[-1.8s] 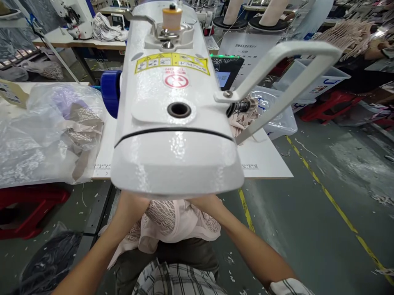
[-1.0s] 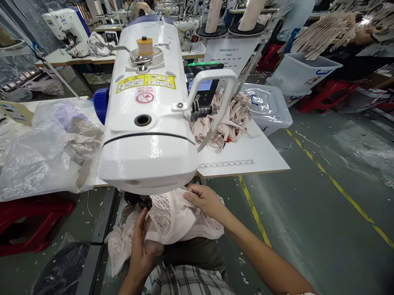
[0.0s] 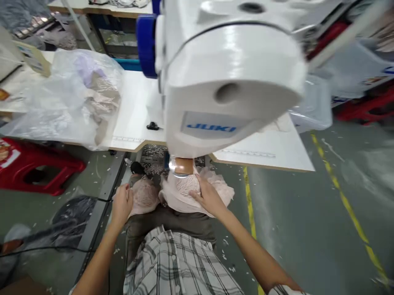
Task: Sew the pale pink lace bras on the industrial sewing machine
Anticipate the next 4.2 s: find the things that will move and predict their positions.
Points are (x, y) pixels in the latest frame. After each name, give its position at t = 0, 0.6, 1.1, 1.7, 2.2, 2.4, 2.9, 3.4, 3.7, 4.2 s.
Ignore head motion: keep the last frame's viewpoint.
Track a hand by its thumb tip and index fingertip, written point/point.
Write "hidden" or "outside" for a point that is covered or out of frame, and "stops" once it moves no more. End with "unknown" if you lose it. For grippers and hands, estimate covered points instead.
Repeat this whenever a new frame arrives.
pale pink lace bra: (143, 197) (132, 218) (184, 238) (182, 190) (184, 187) (183, 187) (184, 187) (200, 187) (194, 231) (196, 191)
left hand: (132, 193)/(131, 187) (133, 219)/(128, 232) (177, 208)/(162, 214) (176, 166)/(162, 177) unknown
right hand: (192, 191)/(197, 175) (145, 245)/(143, 220) (203, 270)/(214, 260) (191, 169)/(186, 162) (189, 158)/(190, 153) (188, 169)/(188, 155) (201, 196)/(198, 204) (224, 204)/(217, 211) (210, 241)/(197, 244) (212, 183)/(209, 181)

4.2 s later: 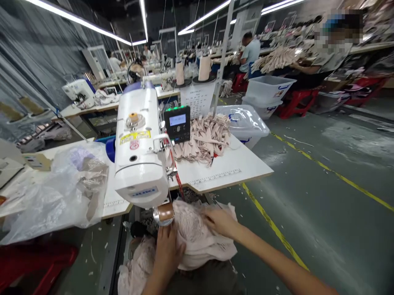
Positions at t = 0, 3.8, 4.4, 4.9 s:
left hand: (179, 241)/(176, 223) (162, 223)/(163, 221) (158, 218)/(159, 219) (155, 206)/(148, 224)

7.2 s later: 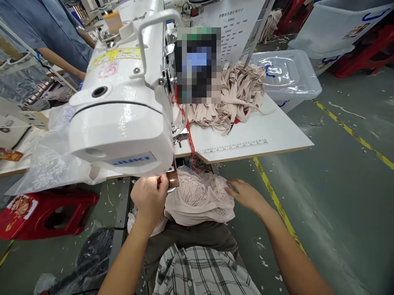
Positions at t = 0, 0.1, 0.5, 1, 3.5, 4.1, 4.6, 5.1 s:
pale pink lace bra: (197, 198) (197, 198) (197, 198) (197, 198) hidden (187, 218) (180, 205) (184, 206)
right hand: (227, 187)/(227, 184) (225, 186)/(224, 184) (224, 185)/(223, 183) (206, 175)/(200, 174) unknown

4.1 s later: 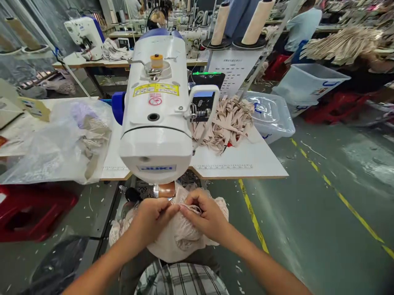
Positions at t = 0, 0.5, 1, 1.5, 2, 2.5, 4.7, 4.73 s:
pale pink lace bra: (179, 229) (171, 208) (173, 208) (172, 207) (182, 205) (185, 240) (184, 194) (184, 194)
left hand: (176, 205)/(161, 217) (157, 185)/(156, 190) (154, 185)/(153, 190) (151, 184)/(139, 191) (152, 189)/(150, 192) (180, 231)/(171, 237) (144, 182)/(143, 179) (143, 183)/(142, 180)
right hand: (182, 206)/(184, 206) (175, 185)/(174, 182) (172, 182)/(175, 176) (188, 220)/(185, 215) (202, 206)/(204, 216) (185, 229)/(179, 229) (204, 177)/(199, 177) (205, 177)/(201, 176)

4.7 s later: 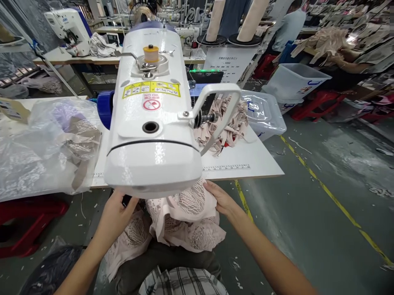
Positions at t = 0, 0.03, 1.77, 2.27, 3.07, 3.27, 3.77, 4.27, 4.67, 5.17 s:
pale pink lace bra: (183, 205) (184, 205) (172, 217) (177, 225) (182, 229) (188, 220) stops
pale pink lace bra: (130, 238) (130, 238) (130, 238) (130, 238) (114, 255) (102, 260) outside outside (168, 254) (174, 200)
left hand: (138, 194)/(138, 189) (138, 195)/(137, 190) (172, 242)/(153, 215) (139, 235)/(140, 217) (110, 249)/(107, 259) (112, 261)/(113, 276) (135, 249)/(139, 258) (174, 246)/(159, 258) (171, 218)/(155, 232) (154, 196)/(149, 200)
right hand: (202, 183)/(197, 183) (203, 183)/(199, 182) (187, 200)/(195, 210) (192, 205)/(190, 211) (178, 227)/(179, 207) (162, 238)/(164, 212) outside (209, 286)/(197, 251) (174, 215)/(188, 223) (169, 192)/(179, 202)

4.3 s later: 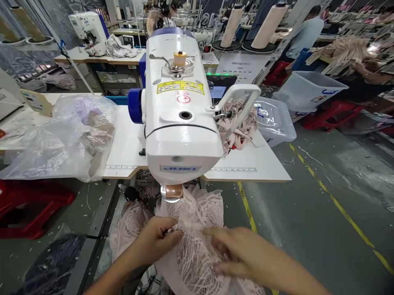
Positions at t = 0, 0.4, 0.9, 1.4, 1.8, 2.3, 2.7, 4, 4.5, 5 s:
pale pink lace bra: (194, 256) (188, 221) (189, 197) (180, 203) (190, 206) (188, 220) (195, 209) (189, 186) (190, 190) (191, 194)
left hand: (181, 231)/(168, 240) (179, 206)/(165, 218) (164, 186)/(158, 190) (158, 184)/(153, 194) (157, 185)/(149, 192) (212, 278)/(208, 248) (180, 209)/(173, 220) unknown
right hand: (212, 270)/(202, 240) (183, 204)/(195, 214) (179, 183)/(187, 194) (190, 228)/(188, 231) (208, 219)/(203, 226) (206, 270)/(209, 282) (190, 217)/(181, 203) (181, 183)/(186, 184) unknown

